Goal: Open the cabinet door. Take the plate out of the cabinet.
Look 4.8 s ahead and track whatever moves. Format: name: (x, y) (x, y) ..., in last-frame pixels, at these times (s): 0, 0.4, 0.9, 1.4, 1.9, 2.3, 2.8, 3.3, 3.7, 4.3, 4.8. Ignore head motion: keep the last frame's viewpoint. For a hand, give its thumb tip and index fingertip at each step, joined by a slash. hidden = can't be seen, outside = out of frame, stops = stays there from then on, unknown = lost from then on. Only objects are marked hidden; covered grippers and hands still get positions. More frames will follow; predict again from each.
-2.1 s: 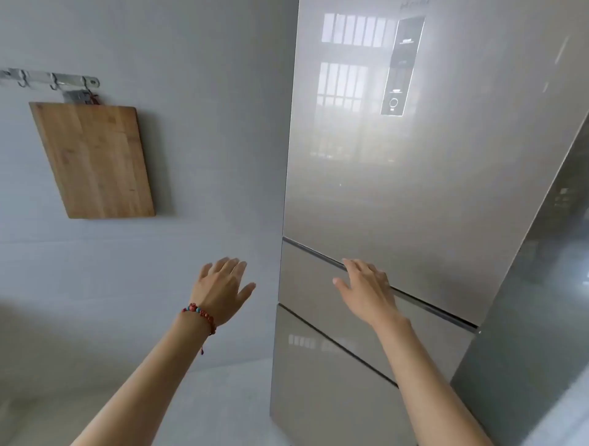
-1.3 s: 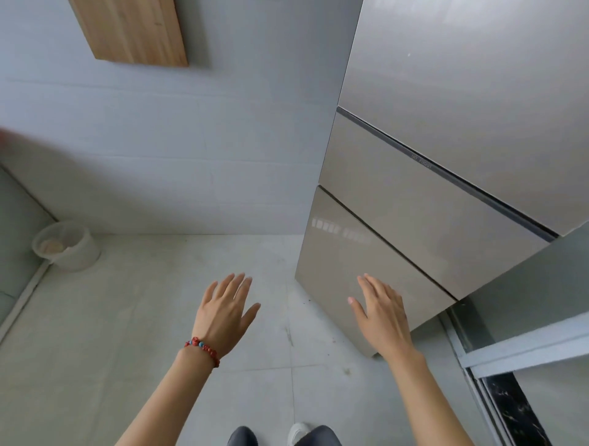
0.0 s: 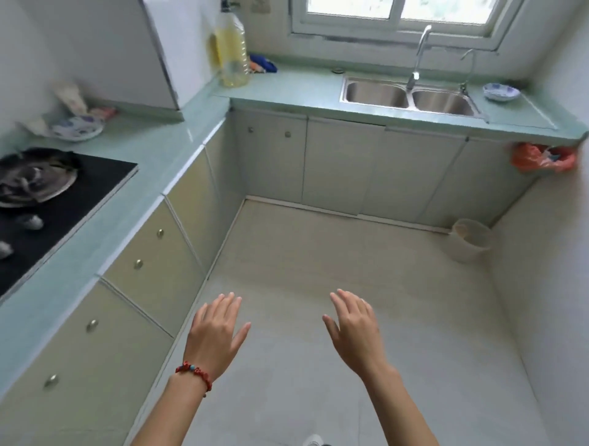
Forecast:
cabinet door with silver frame: hidden outside outside outside outside outside outside outside outside outside (163, 393)
left hand: (247, 307)/(232, 320) outside outside outside outside outside outside outside outside unknown
right hand: (326, 328)/(334, 304) (175, 381)/(176, 352) outside outside outside outside outside outside outside outside outside

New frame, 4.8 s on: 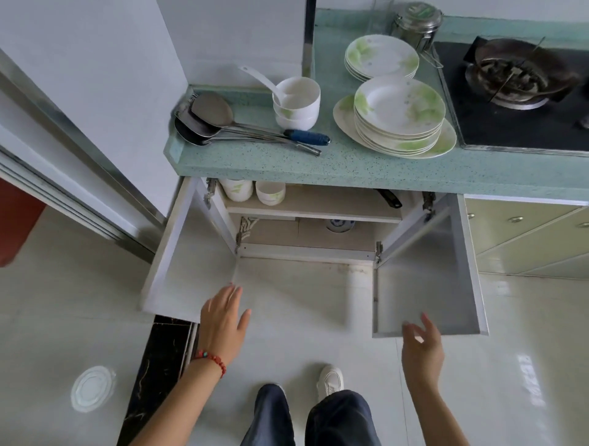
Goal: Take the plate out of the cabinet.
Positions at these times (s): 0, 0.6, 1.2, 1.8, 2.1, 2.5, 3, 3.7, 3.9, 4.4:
blue and white floral plate: (340, 224) (340, 224) (340, 224) (340, 224) (337, 223) (336, 222) (328, 233) (301, 267) (299, 271) (294, 280)
left hand: (246, 315)/(239, 294) (316, 262)/(301, 267) (320, 252)/(313, 242) (323, 233)/(317, 225) (324, 223)/(321, 218) (324, 222)/(326, 218) (316, 237)/(316, 228) (285, 273)/(284, 263) (282, 278)/(280, 268) (278, 298)/(278, 283)
right hand: (406, 323)/(419, 313) (374, 280)/(379, 266) (358, 259)/(362, 250) (351, 237)/(355, 233) (351, 227)/(350, 223) (352, 224)/(350, 221) (343, 233)/(343, 230) (318, 264)/(317, 259) (316, 269)/(315, 267) (317, 279)/(316, 276)

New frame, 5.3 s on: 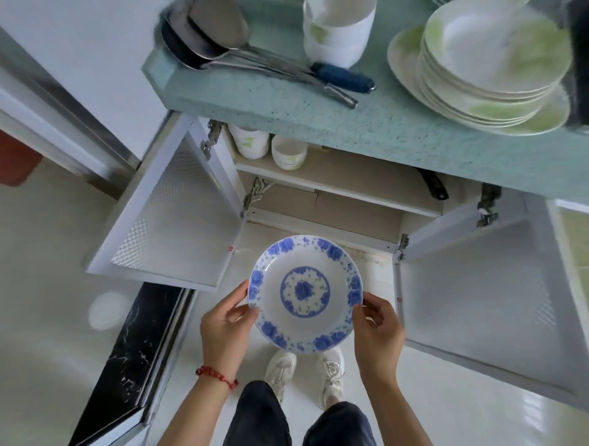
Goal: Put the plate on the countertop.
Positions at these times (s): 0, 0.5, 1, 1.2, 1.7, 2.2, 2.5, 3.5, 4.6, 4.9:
blue and white floral plate: (305, 293) (411, 379) outside outside hidden hidden hidden hidden outside outside
left hand: (258, 310)/(256, 281) (318, 340)/(346, 307) outside outside outside outside unknown
right hand: (355, 304)/(357, 293) (457, 413)/(474, 414) outside outside unknown

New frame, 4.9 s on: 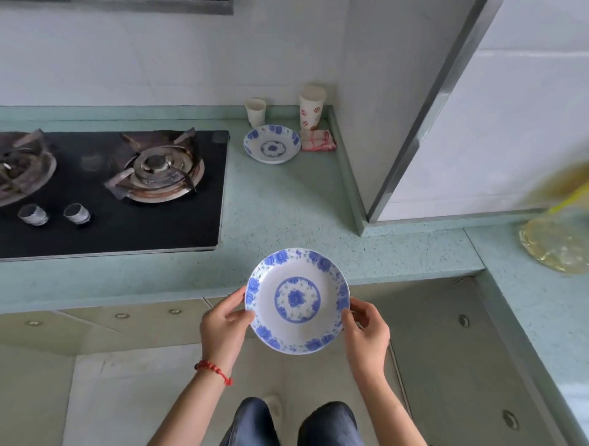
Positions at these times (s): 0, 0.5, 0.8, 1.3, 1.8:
blue and white floral plate: (297, 301) (294, 237) (288, 223) (281, 209) (279, 189)
left hand: (251, 314)/(254, 283) (260, 252)/(258, 227) (258, 236)/(257, 215) (253, 220)/(250, 204) (253, 198)/(249, 184)
right hand: (344, 308)/(345, 300) (332, 240)/(331, 235) (322, 225)/(320, 220) (313, 212)/(312, 208) (310, 192)/(308, 189)

